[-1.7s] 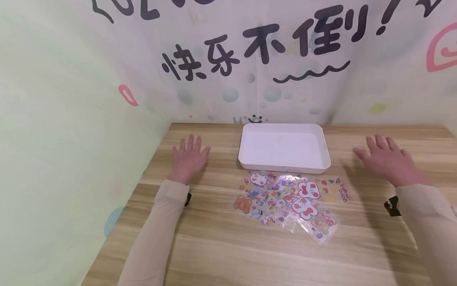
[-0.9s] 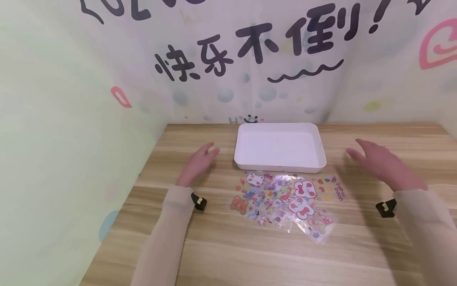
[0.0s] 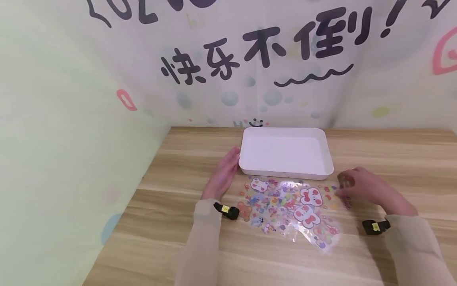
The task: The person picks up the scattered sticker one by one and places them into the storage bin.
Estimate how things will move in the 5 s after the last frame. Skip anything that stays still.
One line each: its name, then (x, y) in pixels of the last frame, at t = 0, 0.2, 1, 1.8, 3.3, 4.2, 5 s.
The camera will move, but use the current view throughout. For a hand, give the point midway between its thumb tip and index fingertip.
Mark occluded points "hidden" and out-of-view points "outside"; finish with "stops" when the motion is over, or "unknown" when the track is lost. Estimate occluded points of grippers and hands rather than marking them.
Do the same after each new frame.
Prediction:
clear bunny 'good night' sticker sheet: (316, 197) (316, 197) (316, 197) (315, 192) (321, 199) (318, 191) (308, 175)
right hand: (334, 185) (332, 189) (332, 191) (339, 185) (340, 184) (339, 174) (334, 168)

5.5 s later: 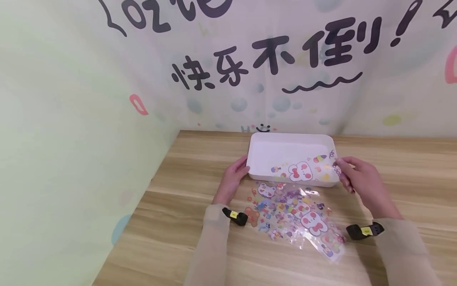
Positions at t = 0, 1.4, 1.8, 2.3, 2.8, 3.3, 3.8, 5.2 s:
clear bunny 'good night' sticker sheet: (306, 169) (285, 151) (282, 150) (280, 157) (279, 158) (279, 161) (280, 161) (282, 164)
right hand: (334, 163) (314, 147) (309, 151) (305, 152) (302, 153) (299, 156) (298, 158) (306, 159)

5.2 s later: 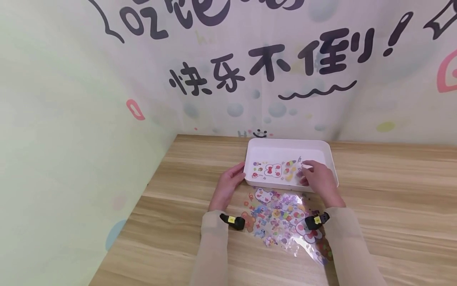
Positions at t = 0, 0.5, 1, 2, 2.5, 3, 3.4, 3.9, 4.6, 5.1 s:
right hand: (301, 165) (300, 166) (298, 170) (296, 172) (296, 171) (296, 172) (298, 166) (303, 157) (310, 171) (315, 183)

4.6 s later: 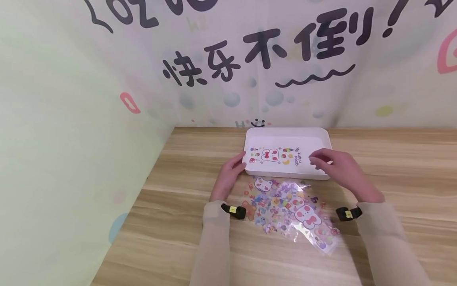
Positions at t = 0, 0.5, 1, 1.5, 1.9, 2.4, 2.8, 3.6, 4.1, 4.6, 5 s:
clear sticker sheet with purple cartoon characters: (289, 197) (289, 197) (289, 197) (290, 198) (289, 202) (288, 202) (290, 202) (298, 200) (302, 198) (305, 193) (306, 186)
right hand: (309, 160) (314, 171) (311, 183) (308, 186) (298, 188) (295, 191) (298, 191) (306, 185) (307, 179) (316, 173) (321, 168)

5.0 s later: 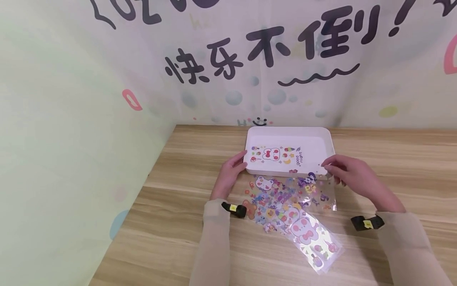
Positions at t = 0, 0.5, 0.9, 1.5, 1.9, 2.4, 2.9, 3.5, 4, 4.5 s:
clear sticker sheet with purple cartoon characters: (308, 186) (308, 170) (305, 167) (300, 159) (297, 155) (295, 144) (291, 138) (284, 137) (277, 141) (274, 143)
right hand: (323, 168) (331, 159) (330, 158) (326, 155) (322, 151) (319, 146) (314, 144) (303, 145) (293, 148) (288, 151)

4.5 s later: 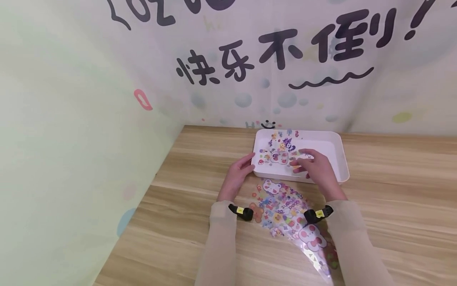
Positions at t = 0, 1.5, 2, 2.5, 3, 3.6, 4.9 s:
clear sticker sheet with purple cartoon characters: (283, 146) (280, 154) (277, 154) stops

